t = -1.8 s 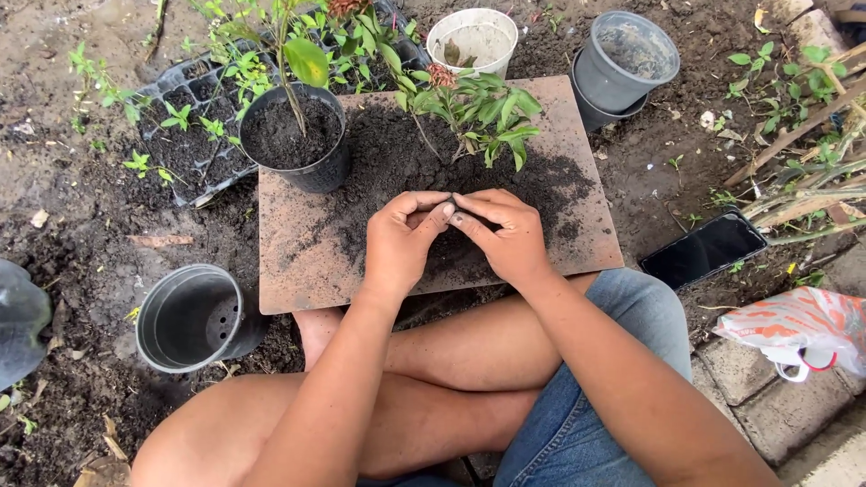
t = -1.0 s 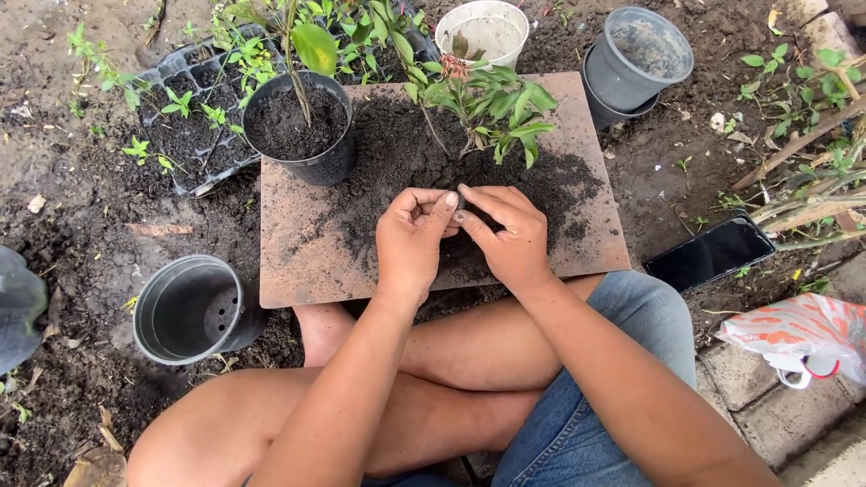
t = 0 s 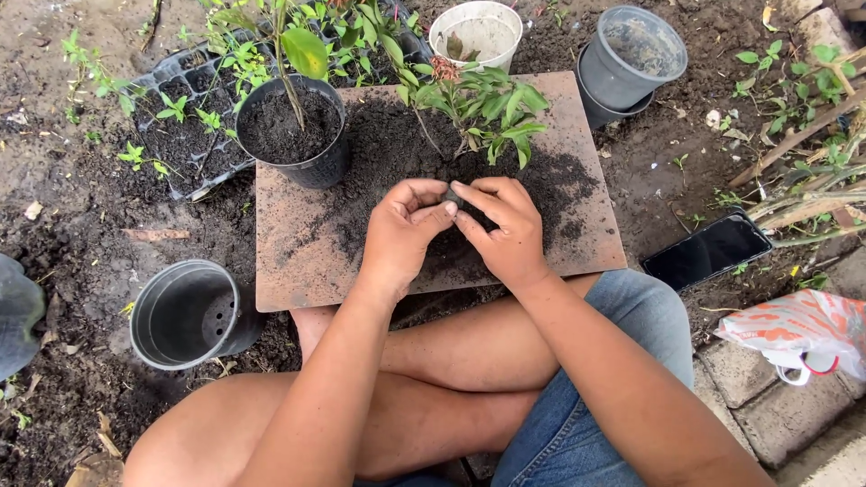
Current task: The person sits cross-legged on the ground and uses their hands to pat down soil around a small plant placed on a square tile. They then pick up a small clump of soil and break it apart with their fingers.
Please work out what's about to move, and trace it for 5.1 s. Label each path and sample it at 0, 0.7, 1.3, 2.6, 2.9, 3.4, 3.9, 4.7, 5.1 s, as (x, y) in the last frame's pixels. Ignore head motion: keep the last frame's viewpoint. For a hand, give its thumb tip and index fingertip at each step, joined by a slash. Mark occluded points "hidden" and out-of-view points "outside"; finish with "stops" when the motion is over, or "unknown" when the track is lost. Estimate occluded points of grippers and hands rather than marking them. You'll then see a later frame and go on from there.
left hand: (451, 208)/(440, 188) (448, 195)/(443, 183) (450, 201)/(451, 187) (452, 198)/(451, 190) (442, 203)/(438, 178) (441, 198)/(436, 183) stops
right hand: (454, 208)/(457, 179) (470, 198)/(472, 183) (461, 206)/(465, 190) (464, 198)/(465, 189) (467, 191)/(466, 174) (467, 193)/(463, 180) (455, 202)/(454, 185) (446, 205)/(447, 194) (449, 206)/(451, 189)

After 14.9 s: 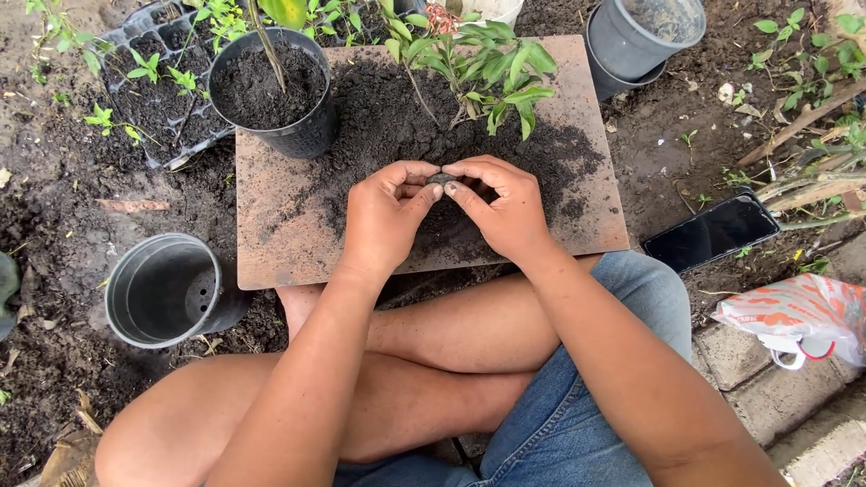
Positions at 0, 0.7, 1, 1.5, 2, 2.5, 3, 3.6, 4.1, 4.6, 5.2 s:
left hand: (430, 189)/(430, 171) (435, 184)/(435, 174) (430, 180)/(433, 162) (425, 176)/(432, 164) (433, 180)/(429, 164) (437, 184)/(438, 164) (431, 177)/(431, 177) (428, 171)/(425, 153) (428, 173)/(423, 146) (423, 173)/(420, 166) (435, 174)/(432, 168)
right hand: (451, 182)/(449, 166) (451, 175)/(450, 165) (455, 168)/(451, 157) (453, 173)/(452, 164) (449, 176)/(451, 156) (449, 178)/(449, 167) (441, 189)/(450, 166) (448, 180)/(458, 155) (458, 170)/(454, 157) (430, 195)/(437, 146) (431, 195)/(435, 147)

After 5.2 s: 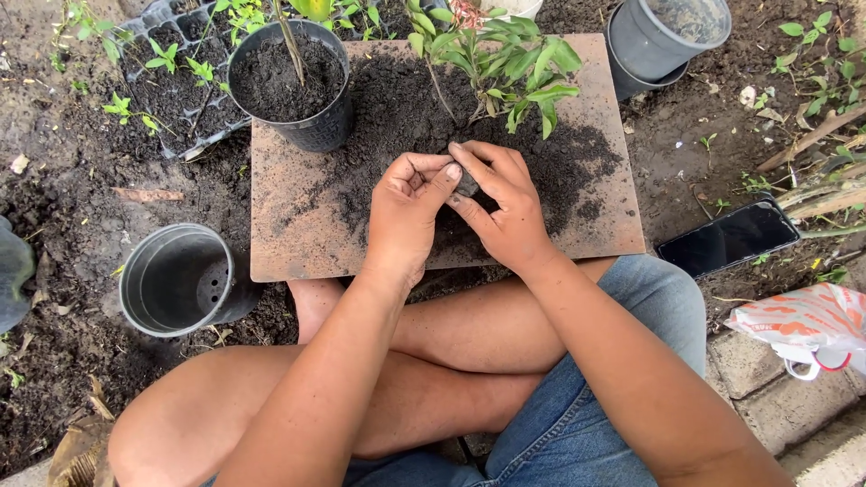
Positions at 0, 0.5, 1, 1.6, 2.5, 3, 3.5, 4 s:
small dark clump of soil: (464, 180) (466, 178) (474, 181) (477, 176) (481, 178) (475, 181) (440, 164) (441, 157)
left hand: (452, 169)/(448, 162) (450, 168)/(440, 162) (460, 171)/(454, 167) (453, 169)/(456, 167) (463, 171)/(456, 161) (458, 173)/(450, 175) (442, 162)/(425, 146) (438, 168)/(430, 146)
right hand: (448, 190)/(454, 141) (449, 187)/(455, 145) (448, 190)/(455, 143) (456, 178)/(461, 138) (459, 173)/(457, 149) (453, 182)/(455, 153) (447, 187)/(461, 131) (440, 195)/(458, 139)

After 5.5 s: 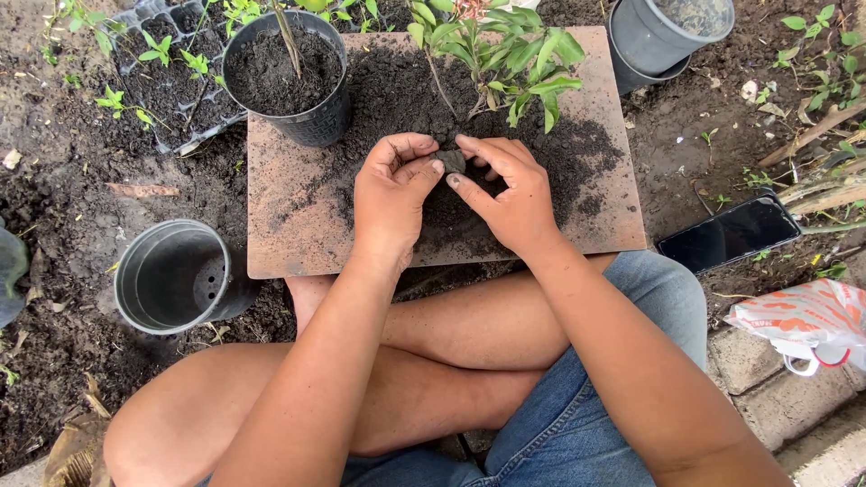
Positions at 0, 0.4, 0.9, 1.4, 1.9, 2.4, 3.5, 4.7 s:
small dark clump of soil: (449, 162) (451, 162) (456, 167) (448, 164) (448, 162) (448, 172) (446, 186) (452, 198)
left hand: (437, 164)/(427, 144) (441, 164)/(432, 144) (443, 167)/(441, 155) (445, 175)/(444, 145) (438, 181)/(438, 151) (440, 186)/(442, 166) (439, 198)/(435, 173) (441, 204)/(438, 199)
right hand: (454, 174)/(461, 136) (454, 176)/(459, 143) (458, 176)/(461, 156) (460, 172)/(464, 141) (463, 168)/(462, 144) (460, 174)/(460, 161) (467, 190)/(460, 174) (468, 204)/(463, 196)

